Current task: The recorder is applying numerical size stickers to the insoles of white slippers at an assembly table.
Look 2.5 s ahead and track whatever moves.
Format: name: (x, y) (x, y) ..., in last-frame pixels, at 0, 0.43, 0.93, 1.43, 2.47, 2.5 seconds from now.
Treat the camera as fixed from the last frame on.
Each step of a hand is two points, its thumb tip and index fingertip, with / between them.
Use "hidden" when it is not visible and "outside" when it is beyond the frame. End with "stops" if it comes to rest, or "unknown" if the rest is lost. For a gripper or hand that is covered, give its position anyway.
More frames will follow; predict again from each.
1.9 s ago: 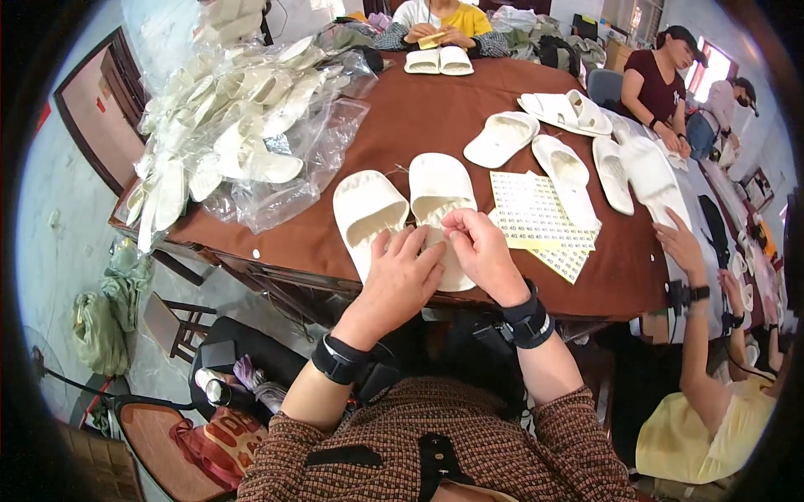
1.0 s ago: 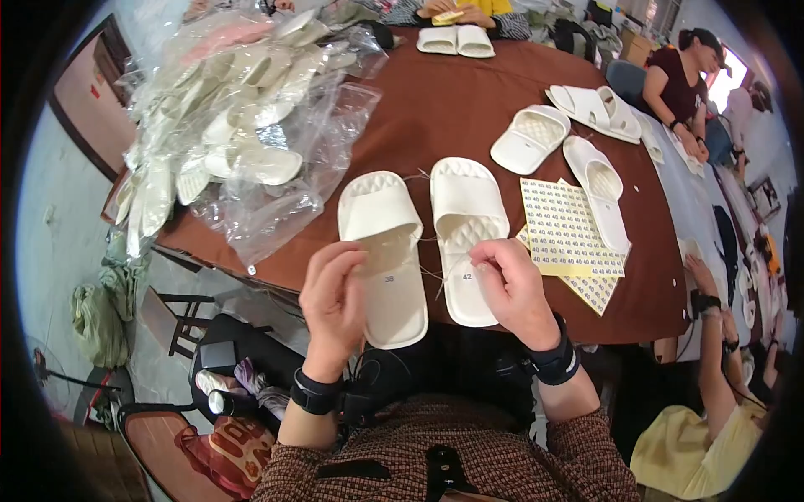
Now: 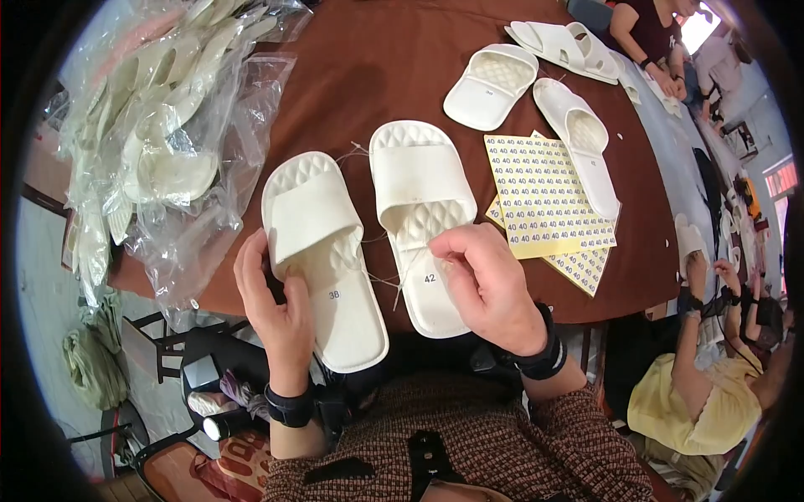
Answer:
left hand: (284, 279)/(261, 235) (278, 289)/(257, 240) (281, 285)/(261, 239) (283, 251)/(287, 207) (273, 238)/(280, 220) (273, 237)/(280, 220)
right hand: (451, 265)/(441, 247) (447, 268)/(436, 249) (438, 277)/(428, 251) (444, 278)/(432, 258) (464, 200)/(443, 133) (462, 205)/(439, 138)

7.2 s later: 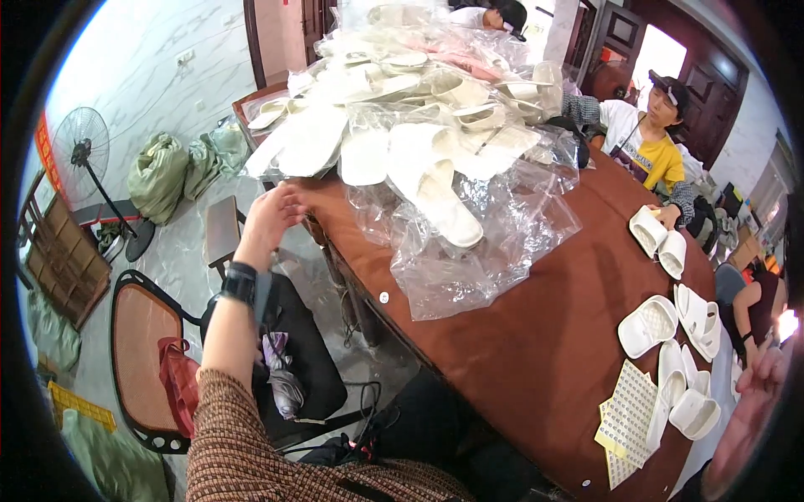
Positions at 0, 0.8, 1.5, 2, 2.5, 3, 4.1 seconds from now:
clear plastic bag: (286, 142) (300, 121) (500, 157) (553, 126) (603, 147) (578, 159) (401, 122)
white slide slipper: hidden hidden hidden (559, 139) (630, 184) (613, 281) (535, 335)
white slide slipper: hidden hidden hidden hidden (613, 103) (626, 168) (512, 265)
left hand: (280, 183)/(294, 190) (271, 108)/(274, 109) (501, 116)/(504, 108) (569, 37)/(567, 31) (620, 47)/(619, 45) (610, 11)/(608, 9) (321, 64)/(324, 66)

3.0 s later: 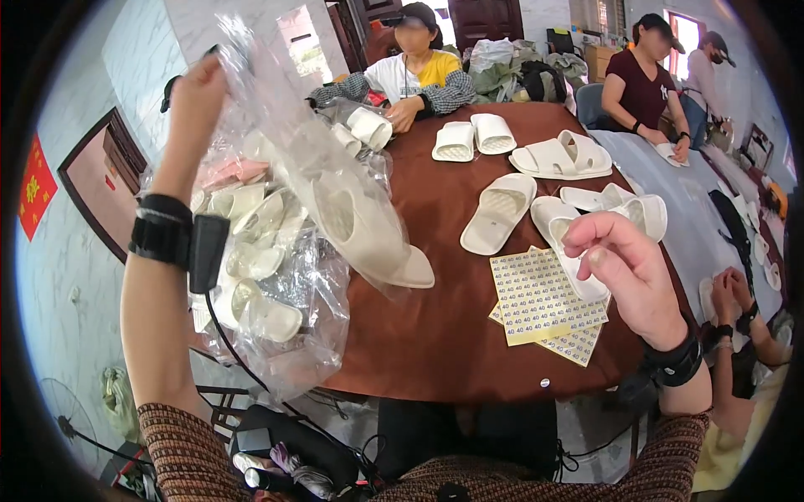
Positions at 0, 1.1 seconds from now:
clear plastic bag: (314, 169) (213, 248)
white slide slipper: (371, 236) (340, 324)
white slide slipper: (312, 157) (290, 294)
left hand: (225, 71)/(230, 65) (142, 256)/(146, 254)
right hand: (587, 254)/(572, 241) (400, 264)/(385, 239)

